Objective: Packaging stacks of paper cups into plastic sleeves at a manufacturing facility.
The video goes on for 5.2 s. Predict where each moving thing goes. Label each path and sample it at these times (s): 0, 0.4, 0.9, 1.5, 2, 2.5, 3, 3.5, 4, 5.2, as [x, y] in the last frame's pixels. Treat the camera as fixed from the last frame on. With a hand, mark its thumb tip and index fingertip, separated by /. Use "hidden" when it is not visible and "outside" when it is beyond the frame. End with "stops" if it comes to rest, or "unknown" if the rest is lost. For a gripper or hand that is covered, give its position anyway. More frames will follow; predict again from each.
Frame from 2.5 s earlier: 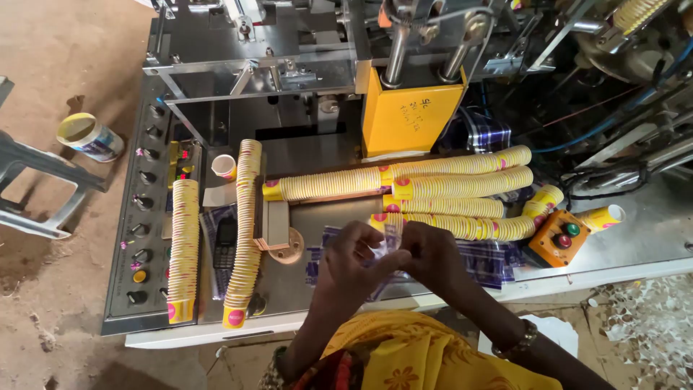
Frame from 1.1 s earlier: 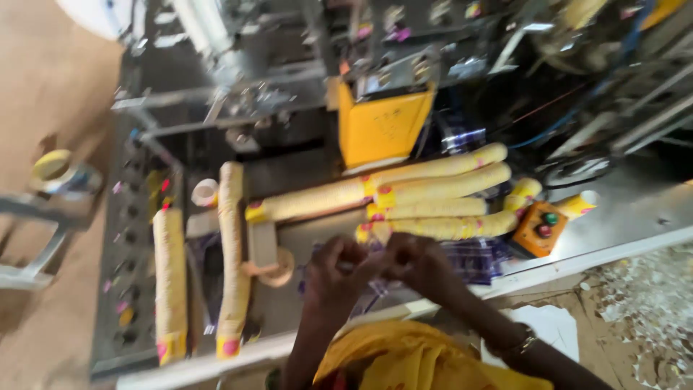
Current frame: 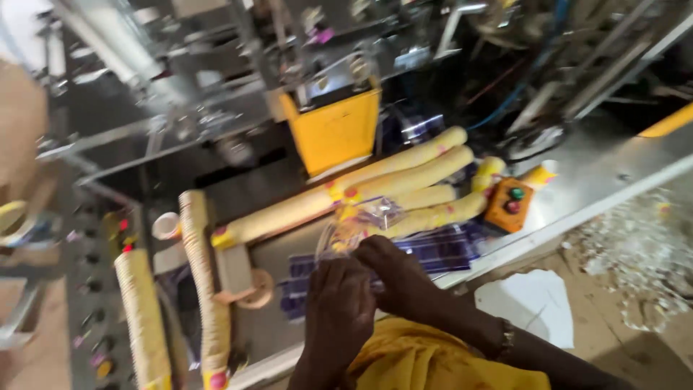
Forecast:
yellow paper cup stack: [273, 217] [273, 217] [266, 226] [270, 308] [305, 366] [342, 354] outside outside outside hidden
clear plastic sleeve with blue print: [363, 225] [344, 294] [275, 334] [210, 307] [220, 248] [233, 278] outside outside outside outside
left hand: [363, 288]/[360, 279] [341, 323]/[332, 295] [230, 258]/[230, 258] [189, 293]/[197, 263] [198, 243]/[187, 232] [311, 353]/[321, 317] outside/[336, 370] outside outside unknown
right hand: [364, 295]/[353, 255] [343, 314]/[338, 299] [330, 218]/[325, 201] [289, 314]/[279, 274] [270, 279]/[252, 243] [329, 283]/[338, 280] outside/[358, 370] outside outside outside

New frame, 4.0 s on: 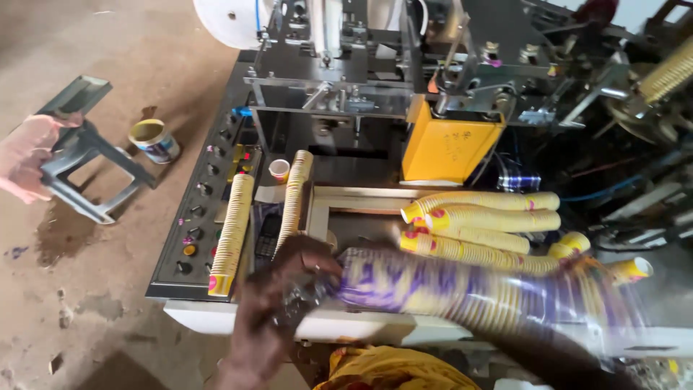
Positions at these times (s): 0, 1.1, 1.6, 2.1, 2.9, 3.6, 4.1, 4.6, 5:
yellow paper cup stack: [480, 200] [480, 200] [480, 200] [471, 182] [428, 180] [385, 187] [379, 184] stops
clear plastic sleeve with blue print: [466, 292] [329, 278] hidden hidden hidden hidden hidden hidden hidden
right hand: [356, 296]/[342, 280] [335, 312]/[335, 297] [403, 279]/[397, 263] [511, 198]/[513, 192] [499, 167]/[502, 161] [440, 190]/[442, 175] [439, 187]/[431, 176] [528, 230]/[527, 222] [470, 281]/[470, 268]

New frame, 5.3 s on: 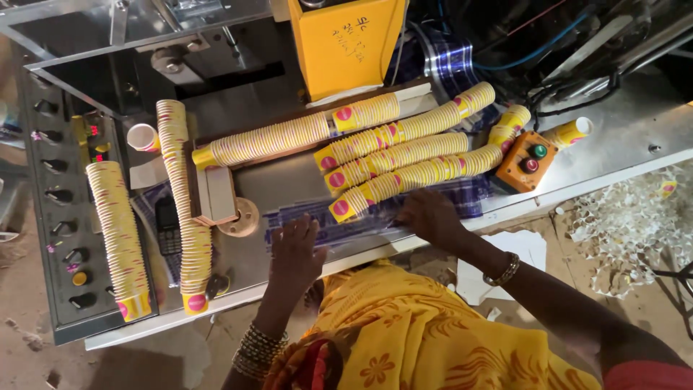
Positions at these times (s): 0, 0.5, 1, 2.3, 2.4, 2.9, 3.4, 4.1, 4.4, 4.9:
clear plastic sleeve with blue print: [363, 217] [358, 221] [359, 200] [414, 227] [406, 221] [392, 225] [376, 233] [364, 233] [342, 202] [314, 268]
left hand: [324, 248]/[314, 221] [292, 224]/[297, 217] [270, 214]/[266, 210] [414, 174]/[407, 180] [406, 175]/[396, 181] [375, 216]/[363, 178] [364, 213]/[364, 209] [350, 237]/[347, 240] [344, 249]/[346, 241] [298, 252]/[284, 225]
right hand: [403, 218]/[404, 213] [420, 214]/[412, 201] [460, 160]/[459, 153] [460, 202]/[454, 213] [448, 204]/[440, 208] [408, 207]/[407, 217] [402, 229]/[398, 233] [368, 215]/[372, 209] [335, 250]/[333, 206] [322, 242]/[335, 266]

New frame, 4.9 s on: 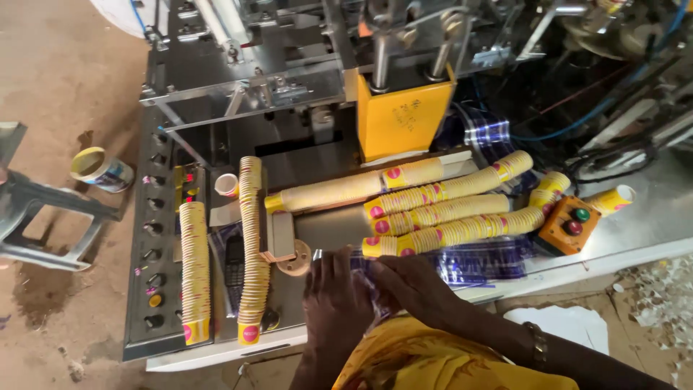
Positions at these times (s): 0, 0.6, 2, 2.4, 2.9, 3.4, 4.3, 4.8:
yellow paper cup stack: [324, 193] [318, 198] [305, 346] [388, 366] outside outside [276, 378] hidden
clear plastic sleeve with blue print: [370, 290] [325, 279] [369, 378] outside outside outside outside hidden
left hand: [357, 275]/[348, 250] [266, 207]/[266, 190] [348, 372]/[364, 339] outside/[386, 336] outside/[387, 369] [275, 383]/[285, 381] outside unknown
right hand: [377, 268]/[387, 292] [367, 199]/[362, 176] [413, 374]/[415, 372] outside/[388, 356] [401, 360]/[378, 355] [328, 358]/[315, 342] outside [304, 385]/[292, 371]

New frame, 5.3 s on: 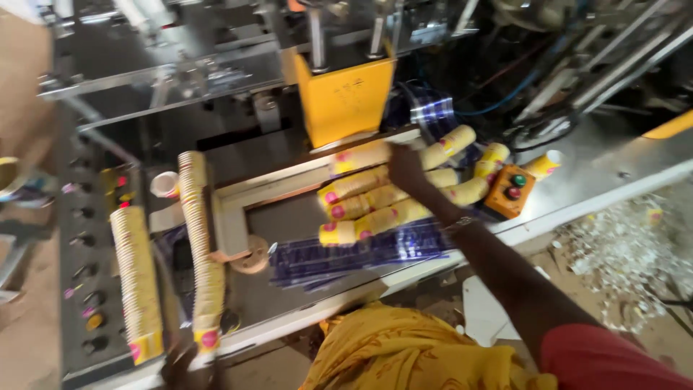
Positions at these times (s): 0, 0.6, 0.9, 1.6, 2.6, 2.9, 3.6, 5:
yellow paper cup stack: [384, 174] [398, 172] [331, 176] [311, 177] [297, 186] [290, 185] stops
short yellow paper cup stack: [361, 157] [244, 201] [234, 208] [238, 201] stops
clear plastic sleeve with blue print: hidden hidden hidden hidden [363, 257] [361, 253] [378, 249] [362, 277]
left hand: [268, 340]/[258, 332] [338, 203]/[321, 185] [263, 207]/[240, 192] [265, 252]/[255, 244] [331, 297]/[327, 289] [335, 290]/[331, 281] [392, 265]/[373, 232] [351, 246]/[353, 246]
right hand: [387, 164]/[384, 156] [451, 142]/[454, 130] [393, 150]/[397, 136] [358, 176]/[356, 156] [353, 176]/[334, 166] [408, 266]/[405, 251] [400, 253]/[396, 244] [365, 231]/[372, 243]

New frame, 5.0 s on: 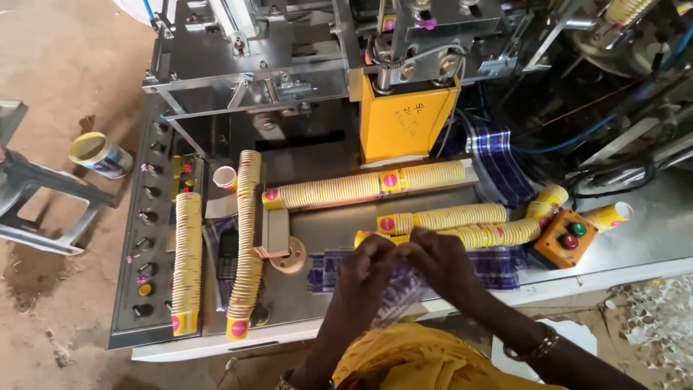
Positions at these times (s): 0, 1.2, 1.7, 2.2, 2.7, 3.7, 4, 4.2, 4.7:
yellow paper cup stack: [338, 190] [338, 190] [338, 190] [330, 194] [348, 270] [348, 302] [370, 349] [387, 336] [363, 367]
short yellow paper cup stack: [290, 196] [290, 196] [290, 196] [289, 198] [325, 213] [324, 249] hidden hidden hidden
clear plastic sleeve with blue print: [398, 287] [377, 283] [354, 235] [316, 258] [291, 231] [321, 241] [344, 325] [382, 354] outside
left hand: [392, 255]/[394, 256] [366, 267]/[361, 255] [379, 290]/[379, 282] [276, 217]/[274, 201] [301, 219]/[309, 182] unknown
right hand: [407, 244]/[412, 257] [380, 266]/[380, 255] [381, 281]/[384, 267] [370, 205]/[369, 181] [357, 274]/[353, 235] [370, 310]/[375, 297] [402, 385]/[395, 371] outside/[381, 346] [367, 389]/[349, 367]

